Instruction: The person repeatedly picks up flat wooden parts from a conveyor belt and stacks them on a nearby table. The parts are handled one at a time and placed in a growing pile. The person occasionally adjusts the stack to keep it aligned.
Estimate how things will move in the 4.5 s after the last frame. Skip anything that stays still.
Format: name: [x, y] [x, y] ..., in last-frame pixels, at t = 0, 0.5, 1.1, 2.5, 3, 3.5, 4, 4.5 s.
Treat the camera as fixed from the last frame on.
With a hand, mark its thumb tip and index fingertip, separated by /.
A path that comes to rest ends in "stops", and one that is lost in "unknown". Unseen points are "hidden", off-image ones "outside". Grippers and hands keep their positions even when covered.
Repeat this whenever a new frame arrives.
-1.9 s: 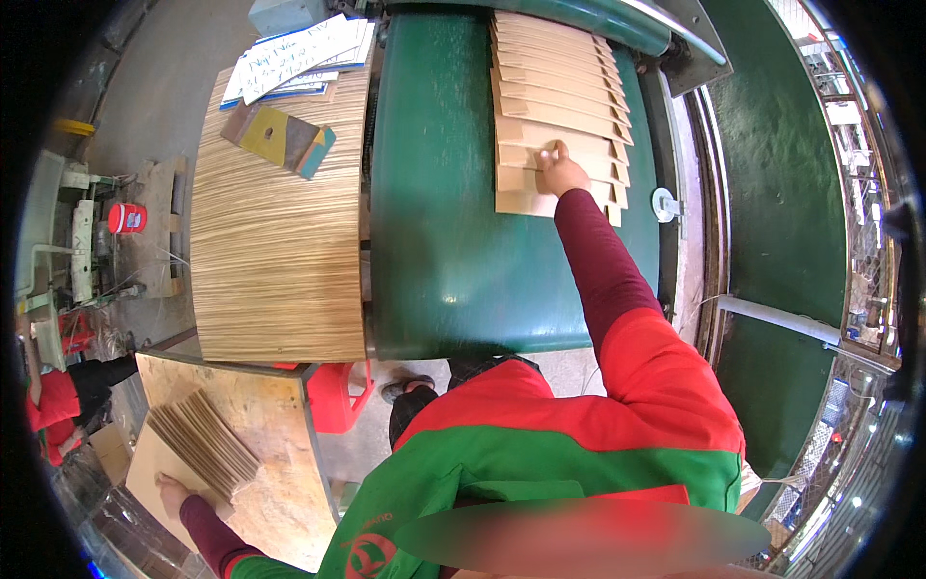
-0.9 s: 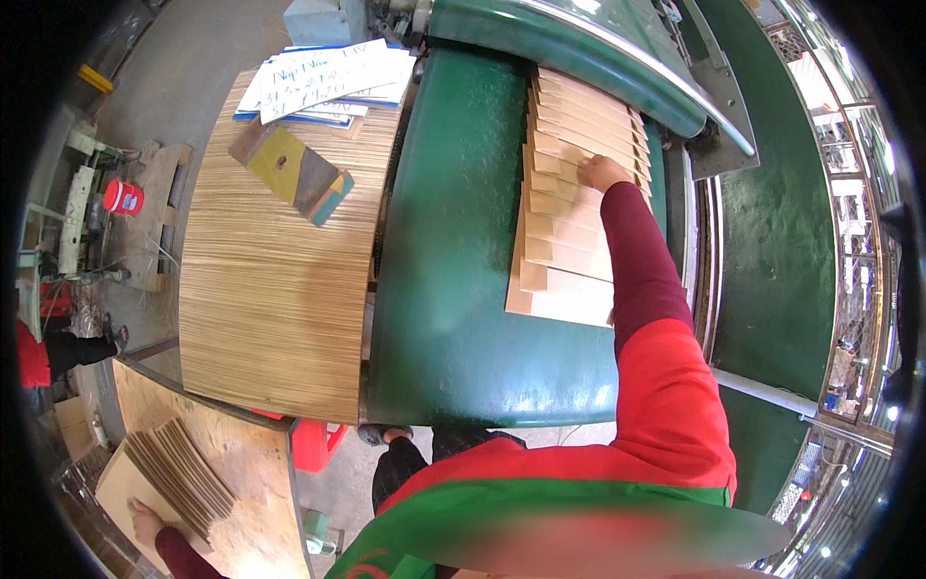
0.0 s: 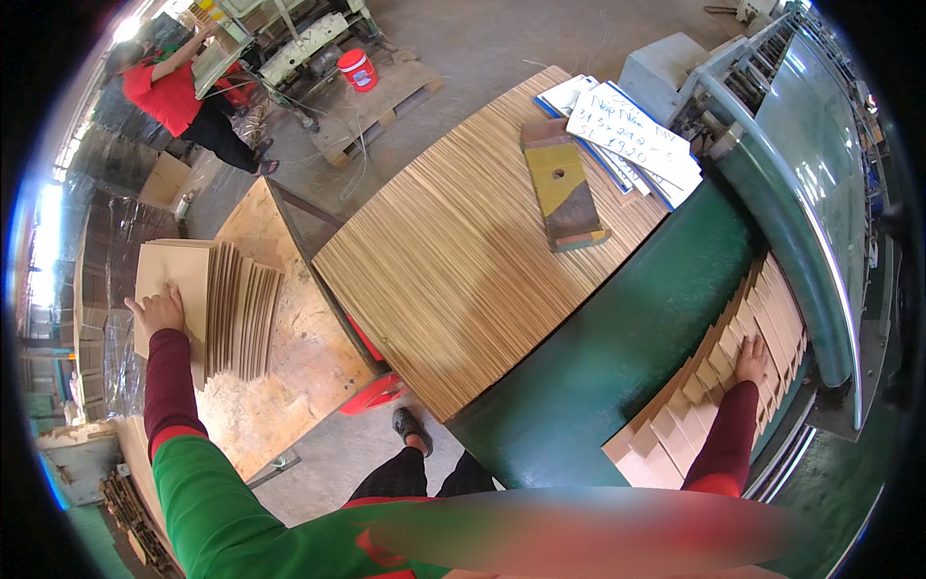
stack of plain folded cardboard blanks: [200, 307] [200, 307] [200, 307] [200, 307] [200, 307] [205, 296] [182, 316] [186, 314]
stack of two-holed cardboard blanks: [700, 398] [668, 448] [653, 493] [695, 498] [701, 487] [699, 460] [684, 441] hidden
left hand: [171, 288]/[163, 287] [178, 278]/[171, 275] [185, 258]/[180, 267] [185, 260]/[180, 262] [187, 260]/[181, 264] [195, 261]/[191, 266] [187, 272]/[183, 275] [200, 264]/[198, 263]
right hand: [744, 341]/[757, 335] [705, 374]/[727, 370] [550, 526]/[573, 512] [700, 463]/[741, 421] [713, 455]/[754, 416] [731, 433]/[763, 401] [728, 444]/[765, 397] [671, 491]/[704, 482]

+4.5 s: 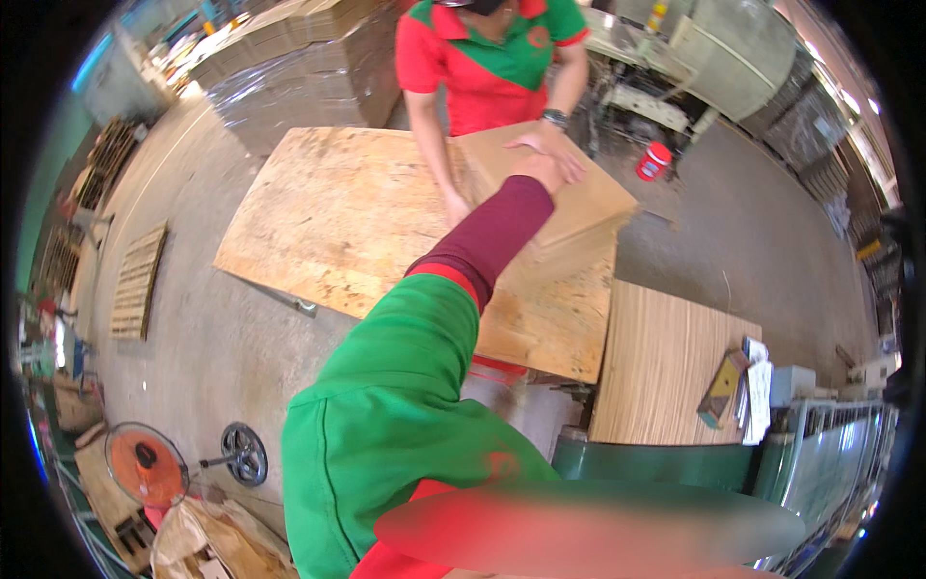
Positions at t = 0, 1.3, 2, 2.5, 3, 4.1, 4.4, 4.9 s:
stack of two-holed cardboard blanks: hidden [553, 191] [521, 191] stops
left hand: [570, 180]/[558, 171] [385, 270]/[388, 268] [354, 284]/[355, 282] [439, 315]/[440, 314] [548, 478]/[545, 473] [483, 423]/[482, 409] [459, 424]/[458, 414] [471, 443]/[470, 430]
right hand: [643, 571]/outside [549, 213]/[558, 168] [493, 227]/[506, 193] [548, 316]/[569, 298] [595, 560]/[609, 562] [620, 546]/[638, 554] [652, 549]/[659, 559] [660, 551]/[661, 552]

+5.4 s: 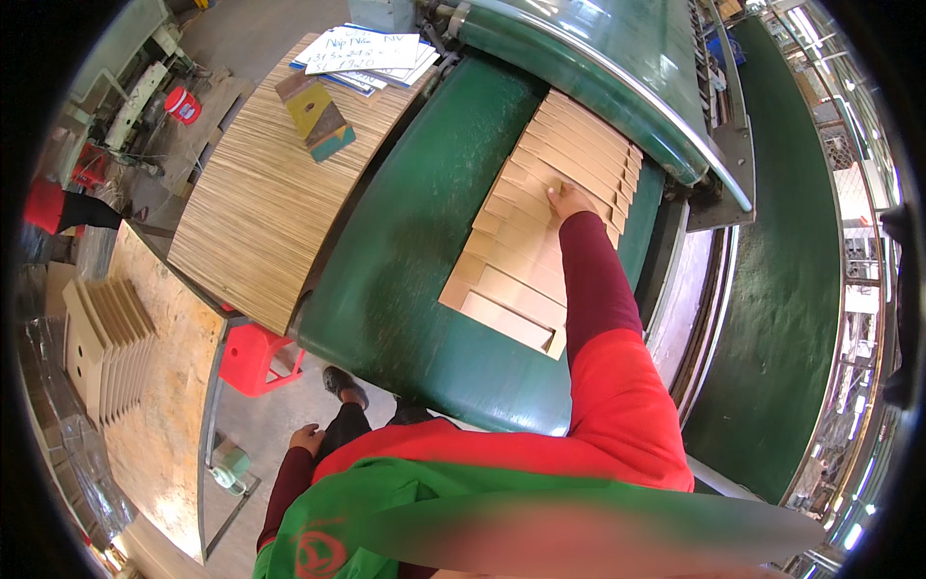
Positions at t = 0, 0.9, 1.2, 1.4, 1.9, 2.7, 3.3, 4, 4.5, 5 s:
stack of two-holed cardboard blanks: [107, 347] [107, 347] [107, 347] [107, 347] [107, 347] [107, 347] [107, 347] [98, 357] [111, 362] [134, 371]
stack of two-holed cardboard blanks: [538, 239] [502, 261] [447, 322] [411, 361] [416, 399] [418, 324] [161, 401] hidden hidden [58, 396]
left hand: [324, 432]/[316, 425] [346, 428]/[340, 420] [386, 414]/[391, 404] [375, 414]/[385, 404] [420, 361]/[442, 355] [501, 263]/[516, 280] [304, 356]/[321, 347] [111, 426]/[113, 415] [98, 384]/[104, 384] [113, 377]/[116, 370]

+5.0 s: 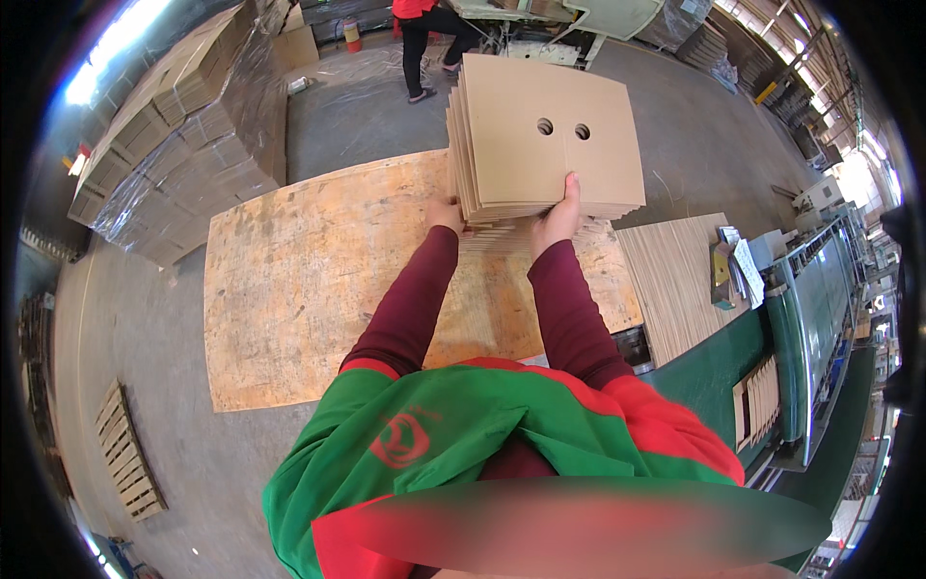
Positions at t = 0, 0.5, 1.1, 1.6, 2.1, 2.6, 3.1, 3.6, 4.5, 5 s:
stack of two-holed cardboard blanks: [506, 234] [493, 238] [549, 227] stops
stack of two-holed cardboard blanks: [544, 138] [543, 151] [533, 149] [527, 165] [530, 160] stops
left hand: [468, 200]/[465, 199] [451, 218]/[456, 211] [404, 184]/[395, 181] [560, 179]/[538, 143] unknown
right hand: [573, 172]/[560, 173] [564, 182]/[554, 187] [540, 186]/[543, 191] [519, 208]/[519, 216] [557, 350]/[553, 355] [614, 369]/[611, 367] [692, 430]/[690, 428] [666, 457]/[672, 464] [657, 462]/[657, 468] [652, 462]/[654, 468]

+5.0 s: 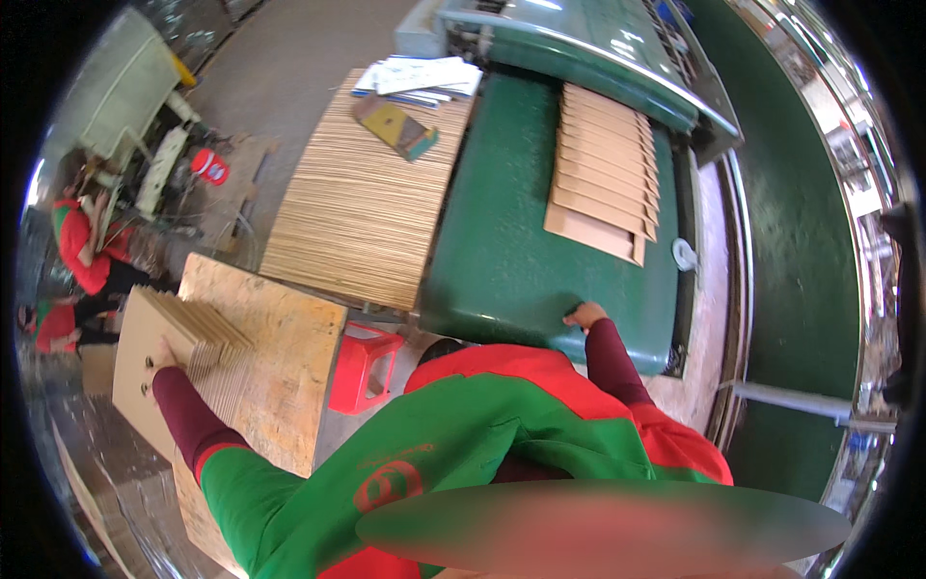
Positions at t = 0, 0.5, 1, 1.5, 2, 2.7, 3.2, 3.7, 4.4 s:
stack of two-holed cardboard blanks: [214, 369] [214, 369] [214, 369] [214, 369] [253, 387] [282, 396] [262, 416] stops
stack of two-holed cardboard blanks: [156, 365] [156, 365] [156, 365] [156, 365] [172, 367] [184, 422] stops
yellow and green metal weight: [394, 126] [394, 126] [394, 126] [394, 126] [394, 126] [394, 126] [394, 126] [402, 128] [220, 282]
left hand: [163, 340]/[143, 366] [161, 337]/[140, 368] [168, 345]/[147, 370] [175, 366]/[154, 375] [178, 371]/[156, 373] [199, 452]/[172, 421] [202, 473]/[175, 445] [227, 471]/[187, 460] [218, 425]/[187, 421]
right hand: [564, 322]/[576, 320] [566, 341]/[577, 337] [428, 201]/[432, 191] [264, 295]/[266, 297] [206, 291]/[212, 293] [253, 353]/[255, 350] [317, 198]/[332, 178] [402, 149]/[405, 109] [225, 294]/[221, 262]

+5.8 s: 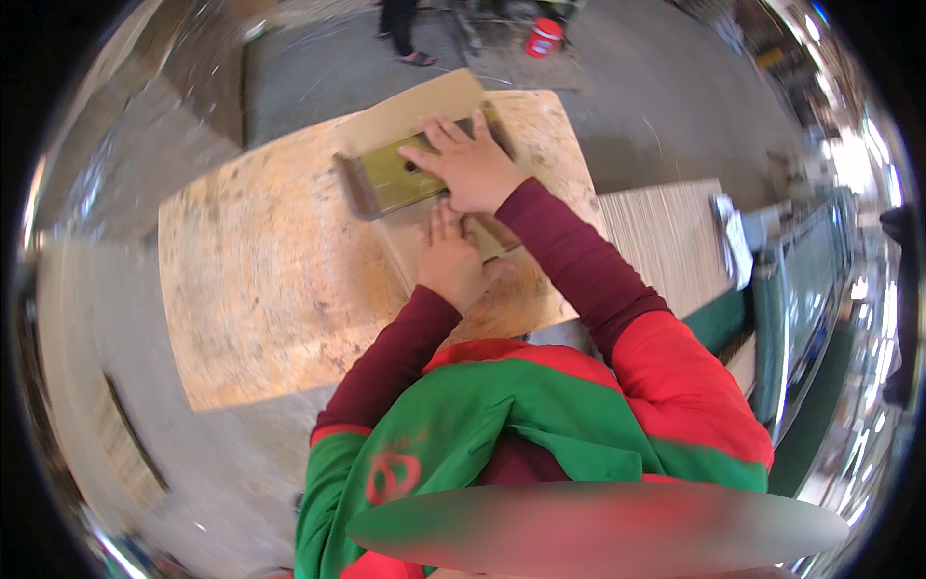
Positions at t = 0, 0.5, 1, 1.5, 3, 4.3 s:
stack of two-holed cardboard blanks: [735, 380] [735, 380] [693, 413] [699, 415] [707, 415] [697, 403]
left hand: [499, 256]/[464, 217] [445, 236]/[421, 197] [446, 237]/[411, 186] [526, 243]/[511, 203] [558, 345]/[545, 349] [512, 374]/[499, 375]
right hand: [444, 187]/[404, 144] [604, 389]/[617, 378] [620, 458]/[636, 442] [625, 462]/[637, 448] [707, 421]/[727, 406] [701, 429]/[716, 418]

